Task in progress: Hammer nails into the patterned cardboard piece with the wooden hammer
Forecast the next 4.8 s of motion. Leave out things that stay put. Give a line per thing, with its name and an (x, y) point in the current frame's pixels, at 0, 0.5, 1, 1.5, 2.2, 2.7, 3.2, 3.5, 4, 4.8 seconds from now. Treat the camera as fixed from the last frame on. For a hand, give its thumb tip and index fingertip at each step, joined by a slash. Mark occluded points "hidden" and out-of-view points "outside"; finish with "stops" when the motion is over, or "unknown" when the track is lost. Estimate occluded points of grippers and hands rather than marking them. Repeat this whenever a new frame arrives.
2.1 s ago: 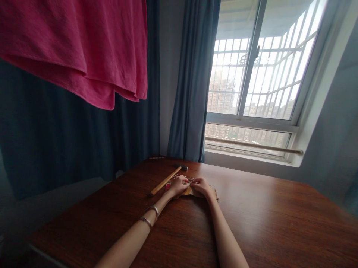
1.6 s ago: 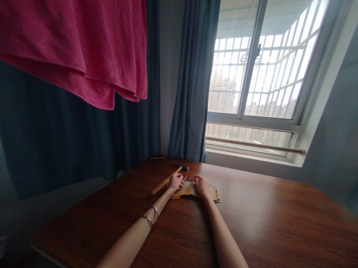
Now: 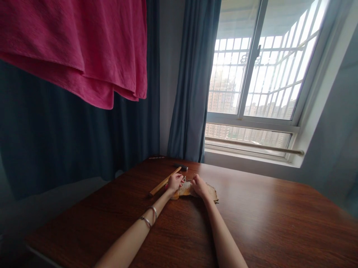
patterned cardboard piece: (190, 191) (190, 190) (190, 190) (193, 197) (200, 210) (225, 217) (222, 228) (222, 228) (222, 219) (223, 215)
left hand: (184, 175)/(185, 178) (183, 175)/(185, 179) (183, 179)/(182, 182) (188, 184)/(184, 185) (196, 199)/(195, 197) (215, 190)/(215, 194) (204, 192)/(199, 193) (201, 191)/(200, 192) (204, 186)/(204, 188) (220, 199)/(221, 201)
right hand: (194, 181)/(193, 181) (192, 180)/(191, 182) (196, 187)/(198, 183) (196, 197)/(201, 192) (204, 205)/(207, 197) (236, 214)/(237, 207) (233, 222)/(229, 215) (230, 218)/(230, 215) (230, 209)/(229, 206) (231, 205)/(232, 204)

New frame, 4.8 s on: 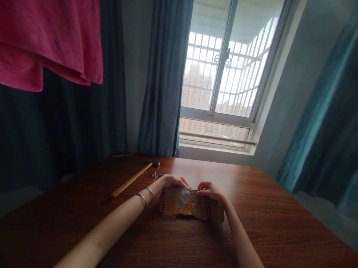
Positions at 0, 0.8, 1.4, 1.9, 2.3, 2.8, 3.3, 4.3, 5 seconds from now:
patterned cardboard piece: (190, 203) (191, 201) (189, 192) stops
metal nail: hidden hidden hidden hidden hidden (155, 178) (165, 179) (186, 181) (185, 183)
left hand: (188, 189)/(189, 192) (181, 187)/(180, 189) (182, 186)/(181, 183) (187, 193)/(187, 182) (186, 193)/(187, 182) (155, 176)/(155, 178) (153, 179)/(154, 179) (186, 180)/(186, 180) (185, 183)/(185, 182)
right hand: (198, 193)/(198, 192) (200, 192)/(201, 191) (197, 186)/(197, 183) (198, 186)/(199, 187) (197, 193)/(198, 186) stops

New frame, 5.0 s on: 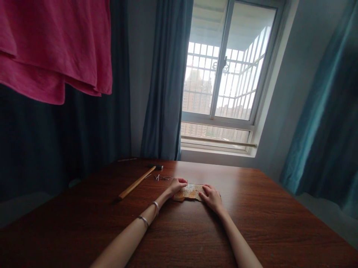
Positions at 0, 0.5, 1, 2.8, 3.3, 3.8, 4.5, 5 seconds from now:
wooden-handled hammer: (140, 179) (140, 179) (140, 179) (196, 188) (201, 192) (200, 193) stops
right hand: (201, 193)/(202, 187) (202, 192)/(202, 186) (133, 193)/(132, 182) (194, 197)/(195, 196) (206, 211)/(205, 209) (205, 213)/(205, 214) (203, 215)/(204, 214) (203, 215)/(203, 215)

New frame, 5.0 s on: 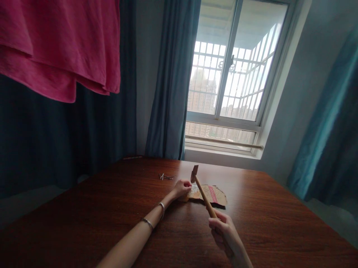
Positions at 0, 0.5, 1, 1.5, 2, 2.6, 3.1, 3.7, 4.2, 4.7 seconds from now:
wooden-handled hammer: (204, 196) (203, 195) (203, 195) (204, 195) (206, 193) (204, 194) (204, 194) (231, 193) (232, 195) (232, 196)
left hand: (191, 187)/(192, 188) (191, 187)/(192, 188) (191, 187)/(191, 188) (190, 187)/(191, 188) (191, 187)/(192, 187) (191, 187)/(192, 188) (191, 187)/(192, 188) (195, 190)/(193, 188) (183, 183)/(189, 178) (163, 173)/(165, 173)
right hand: (209, 218)/(209, 218) (208, 218)/(209, 218) (209, 218)/(210, 219) (209, 218)/(209, 216) (210, 215)/(212, 215) (208, 218)/(207, 213) (209, 216)/(210, 217) (232, 205)/(231, 200) (236, 209)/(233, 204) (237, 210)/(235, 205)

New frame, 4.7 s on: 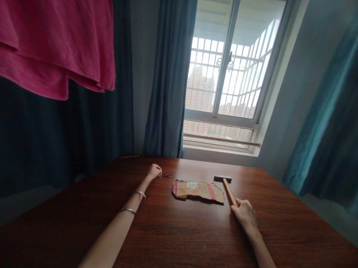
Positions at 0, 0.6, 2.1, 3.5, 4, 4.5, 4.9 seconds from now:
metal nail: hidden (159, 175) (194, 175) (190, 181) stops
left hand: (161, 171)/(163, 171) (160, 175)/(158, 177) (193, 177)/(193, 179) (186, 183)/(190, 179) (187, 183)/(191, 182) (192, 184)/(192, 180) (192, 183)/(192, 182)
right hand: (235, 206)/(233, 201) (234, 207)/(234, 203) (202, 178)/(200, 178) (194, 181)/(191, 182) (193, 183)/(190, 183) stops

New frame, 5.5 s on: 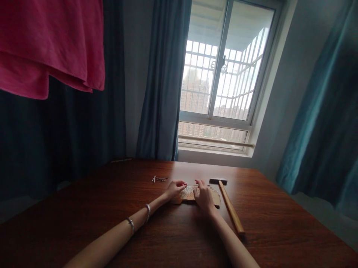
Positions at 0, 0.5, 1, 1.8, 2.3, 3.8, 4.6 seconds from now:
wooden-handled hammer: (227, 199) (226, 197) (225, 193) (205, 193) stops
right hand: (197, 189)/(195, 181) (226, 202)/(227, 200) (223, 192)/(222, 195) (206, 194)/(203, 196) stops

